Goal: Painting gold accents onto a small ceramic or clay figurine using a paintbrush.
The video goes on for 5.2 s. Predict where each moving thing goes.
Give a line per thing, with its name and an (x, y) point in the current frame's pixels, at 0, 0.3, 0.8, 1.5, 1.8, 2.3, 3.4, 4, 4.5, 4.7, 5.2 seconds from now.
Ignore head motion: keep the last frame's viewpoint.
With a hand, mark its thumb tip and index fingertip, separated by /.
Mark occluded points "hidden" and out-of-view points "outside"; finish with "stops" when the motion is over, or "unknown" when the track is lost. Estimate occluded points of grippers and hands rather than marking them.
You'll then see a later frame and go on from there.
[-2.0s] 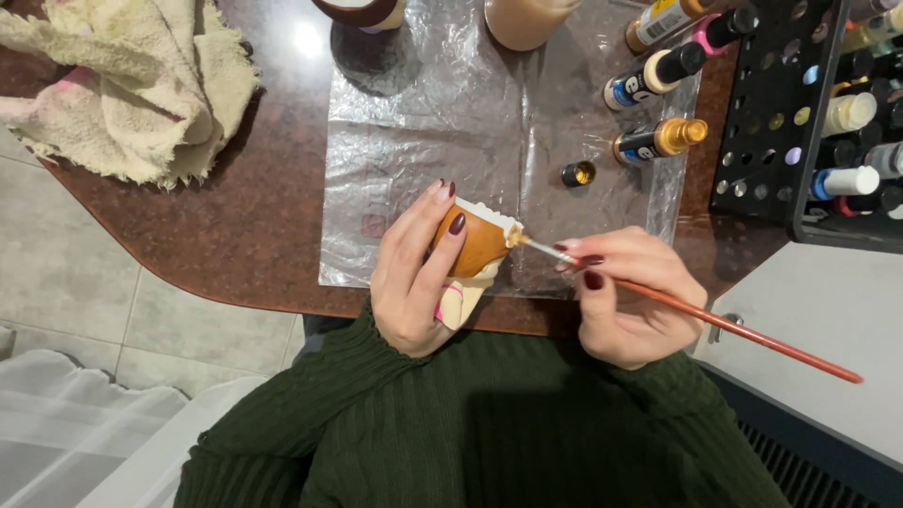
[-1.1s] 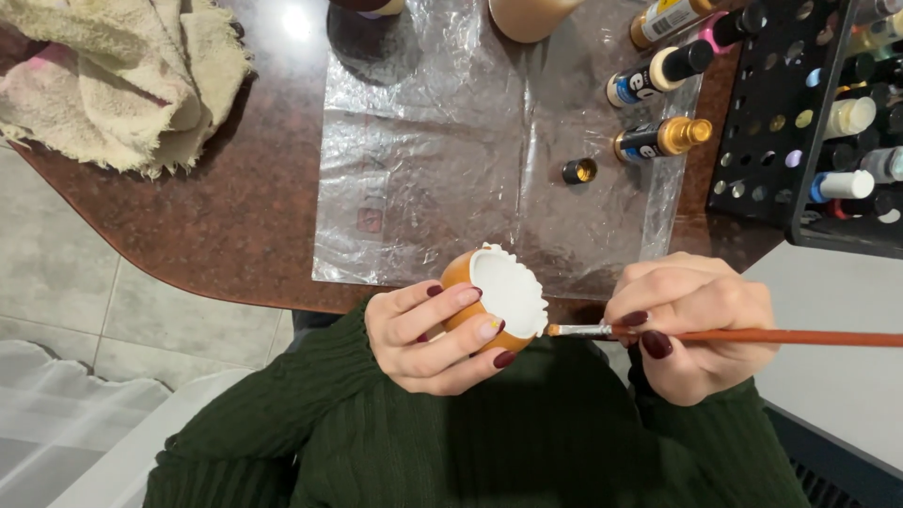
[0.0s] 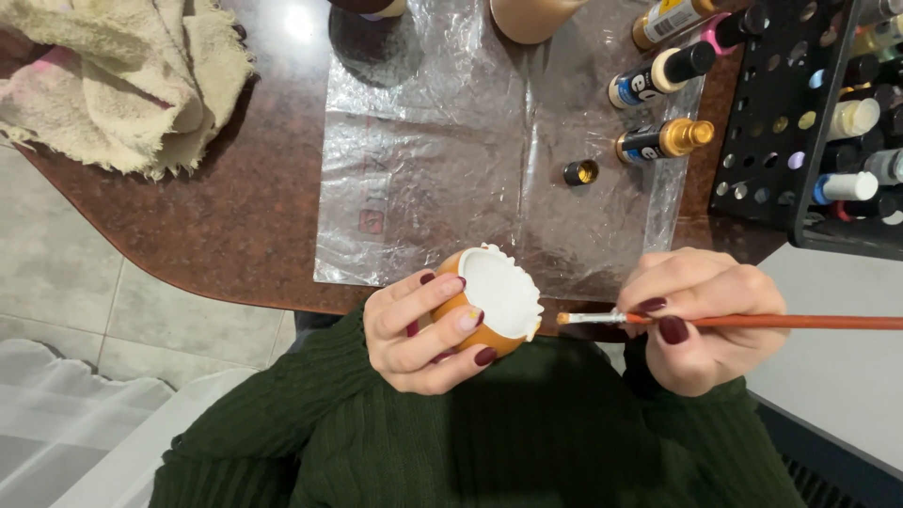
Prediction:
ceramic girl figurine with gold flower crown: (484, 302) (475, 295) (472, 294) (455, 272) (467, 285) (474, 274) stops
orange-handled paintbrush: (741, 322) (728, 283) (726, 273) (779, 250) (717, 314) (659, 320) (663, 317) (672, 321) (671, 316) stops
left hand: (493, 327)/(490, 344) (480, 312)/(471, 333) (474, 312)/(467, 329) (486, 324)/(449, 236) (405, 288)/(514, 235) (417, 260)/(511, 229) (421, 267)/(515, 235) stops
right hand: (663, 316)/(670, 300) (648, 298)/(651, 294) (637, 284)/(639, 281) (712, 257)/(715, 241) (651, 285)/(661, 267) (579, 275)/(590, 263) (588, 271)/(596, 261) stops

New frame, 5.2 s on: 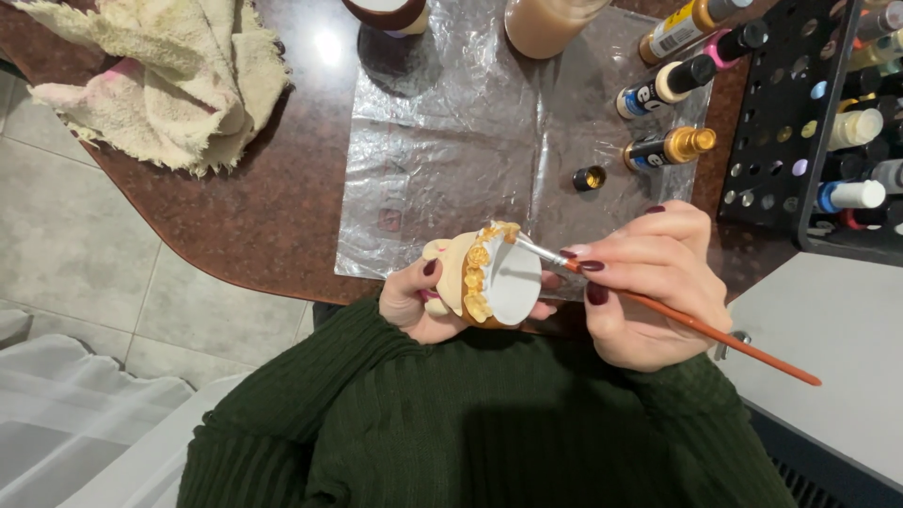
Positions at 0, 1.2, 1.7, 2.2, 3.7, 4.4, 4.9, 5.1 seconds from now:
orange-handled paintbrush: (663, 309) (661, 307) (655, 312) (653, 321) (652, 315) (652, 337) (651, 337) (660, 334)
left hand: (433, 265)/(521, 244) (433, 266)/(521, 246) (434, 267)/(519, 244) (433, 268)/(520, 242) (433, 266)/(519, 244) (436, 270)/(500, 244) (436, 271)/(494, 245) (436, 272)/(503, 247)
right hand: (591, 272)/(594, 263) (580, 272)/(589, 260) (581, 274)/(585, 263) (579, 278)/(583, 273) (579, 279)/(581, 272) (577, 295)/(587, 293) (569, 297)/(580, 302) (574, 300)/(589, 299)

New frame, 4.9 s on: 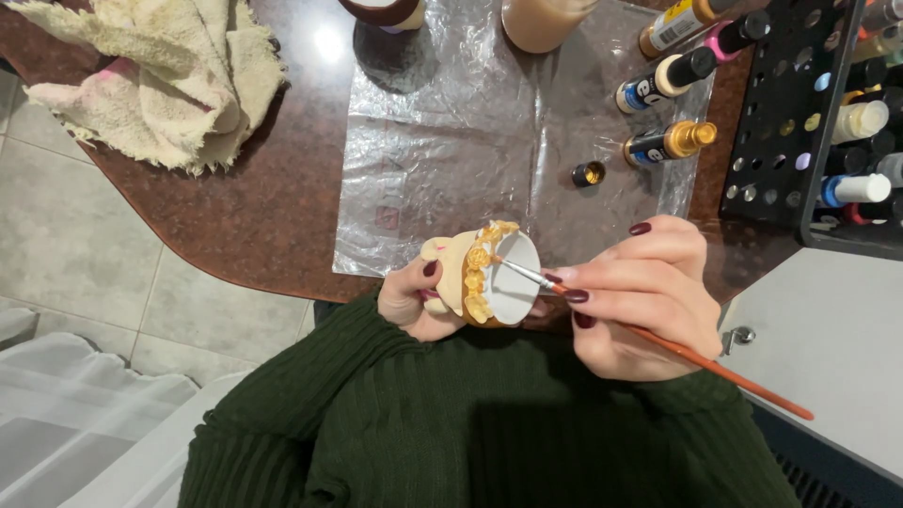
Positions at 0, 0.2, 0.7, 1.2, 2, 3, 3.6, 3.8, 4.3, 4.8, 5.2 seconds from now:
orange-handled paintbrush: (652, 336) (661, 333) (646, 345) (644, 347) (666, 334) (665, 337) (699, 203) (689, 218) (677, 222) (693, 237) (688, 237)
left hand: (435, 268)/(494, 242) (435, 269)/(502, 244) (436, 268)/(494, 243) (437, 267)/(494, 242) (437, 266)/(499, 241) (435, 267)/(496, 243) (433, 236)/(532, 253) (438, 238)/(541, 253) stops
right hand: (568, 295)/(579, 300) (573, 298)/(588, 297) (564, 296)/(573, 300) (565, 303)/(574, 301) (581, 298)/(593, 295) (577, 297)/(590, 290) (608, 218)/(602, 213) (584, 234)/(577, 226) (568, 245)/(563, 228) (583, 248)/(581, 231) (585, 250)/(578, 233)

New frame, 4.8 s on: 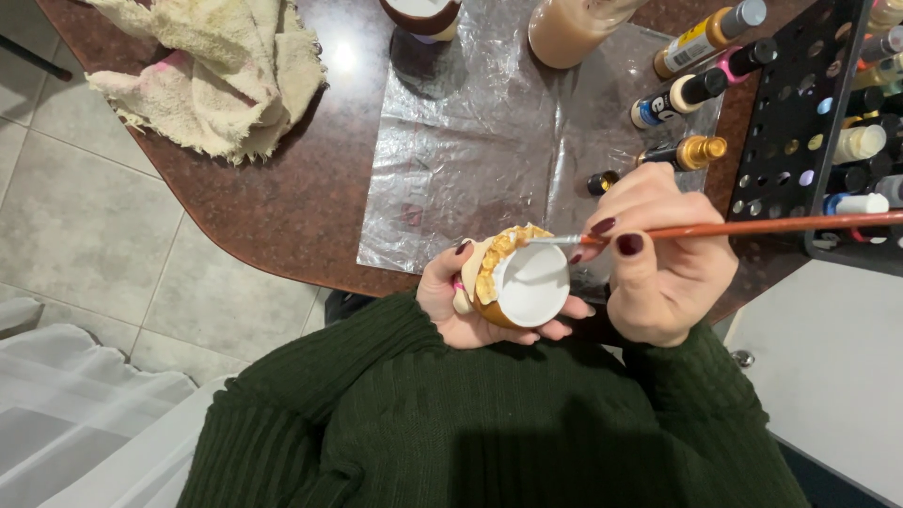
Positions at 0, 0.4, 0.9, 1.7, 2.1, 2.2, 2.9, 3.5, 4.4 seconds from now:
orange-handled paintbrush: (722, 229) (719, 227) (709, 237) (707, 234) (710, 243) (712, 241) (705, 232) (713, 242) (702, 332)
left hand: (466, 236)/(566, 257) (467, 236)/(567, 260) (468, 236)/(560, 257) (466, 239)/(555, 257) (467, 239)/(556, 261) (468, 240)/(558, 257) (467, 239)/(559, 257) (468, 242)/(559, 258) (470, 257)/(548, 253)
right hand: (618, 237)/(616, 223) (622, 238)/(613, 225) (599, 248)/(593, 233) (610, 257)/(599, 244) (595, 257)/(588, 241) (603, 256)/(596, 241) (608, 262)/(595, 249) (611, 261)/(601, 246) (592, 310)/(594, 294)

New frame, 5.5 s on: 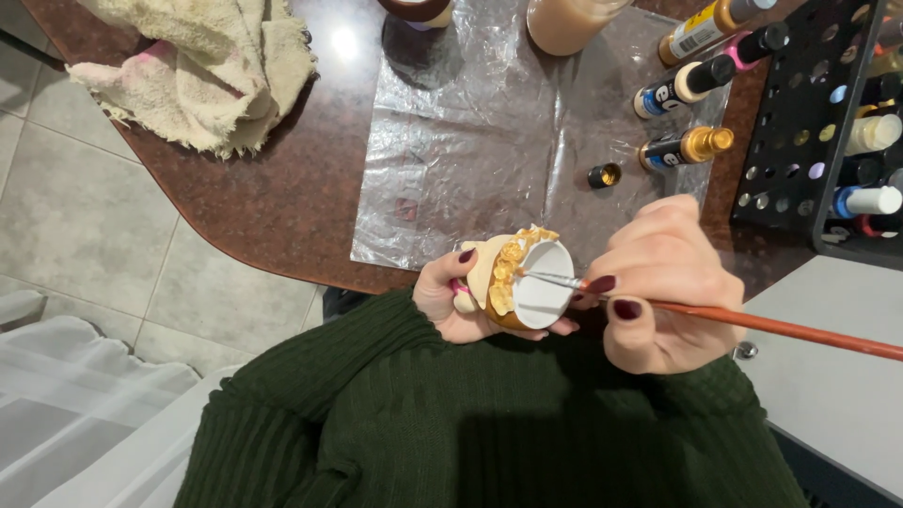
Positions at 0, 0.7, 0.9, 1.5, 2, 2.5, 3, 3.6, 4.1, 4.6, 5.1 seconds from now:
ceramic girl figurine with gold flower crown: (518, 279) (517, 279) (518, 279) (515, 278) (517, 279) (516, 278) (477, 272) (499, 336) stops
orange-handled paintbrush: (717, 315) (731, 304) (727, 287) (726, 320) (713, 337) (749, 304) (760, 291) (750, 305) (750, 290) (751, 287) (759, 292)
left hand: (466, 251)/(551, 249) (466, 251)/(555, 249) (465, 252)/(557, 249) (465, 247)/(548, 257) (465, 252)/(547, 250) (465, 253)/(557, 255) (489, 330)/(454, 200) (439, 331)/(444, 303) (437, 325)/(455, 295) (438, 323)/(458, 298) (429, 316)/(474, 289)
right hand: (613, 293)/(608, 280) (620, 285)/(612, 270) (631, 275)/(622, 259) (635, 307)/(631, 292) (607, 313)/(605, 303) (681, 297)/(681, 279) (706, 288)/(708, 273) (671, 304)/(664, 301) (665, 300)/(656, 295) (667, 299)/(654, 298) (676, 303)/(659, 304)

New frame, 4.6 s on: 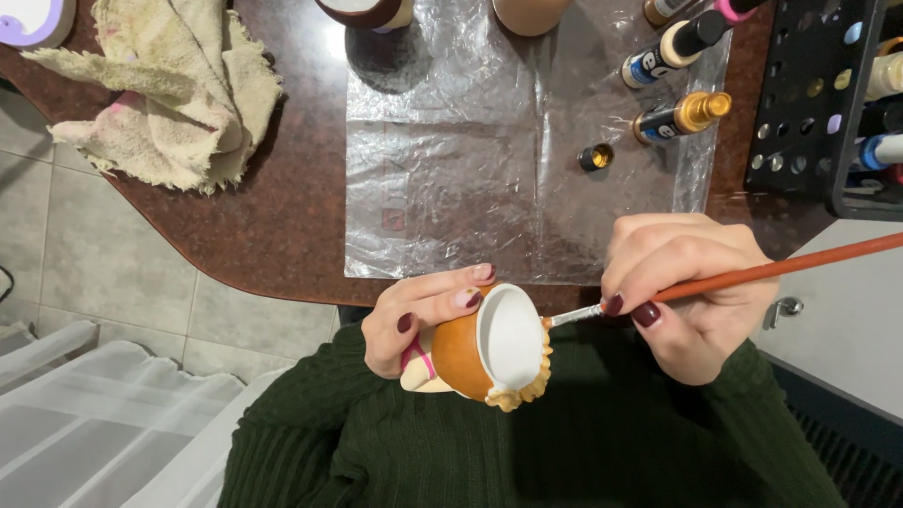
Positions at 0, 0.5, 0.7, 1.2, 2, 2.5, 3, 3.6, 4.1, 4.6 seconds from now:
ceramic girl figurine with gold flower crown: (480, 346) (481, 345) (470, 337) (464, 224) (425, 217) (416, 226) (418, 228) (420, 228) (405, 222) (397, 223)
orange-handled paintbrush: (731, 279) (737, 286) (737, 283) (682, 332) (674, 335) (650, 351) (658, 339) (666, 340) (656, 332) (612, 315)
left hand: (417, 335)/(432, 310) (409, 327)/(451, 297) (437, 356)/(429, 278) (411, 220)/(504, 185) (411, 256)/(425, 150) (416, 267)/(401, 152) (422, 269)/(405, 154) (424, 270)/(406, 156) (425, 254)/(374, 158) (423, 253)/(362, 155)
right hand: (641, 298)/(628, 296) (646, 305)/(632, 303) (658, 300)/(647, 300) (582, 278)/(597, 261) (575, 278)/(582, 262) (556, 287)/(560, 271) (553, 288)/(562, 268) (554, 287)/(558, 271) (570, 273)/(571, 255) (559, 266)/(551, 249)

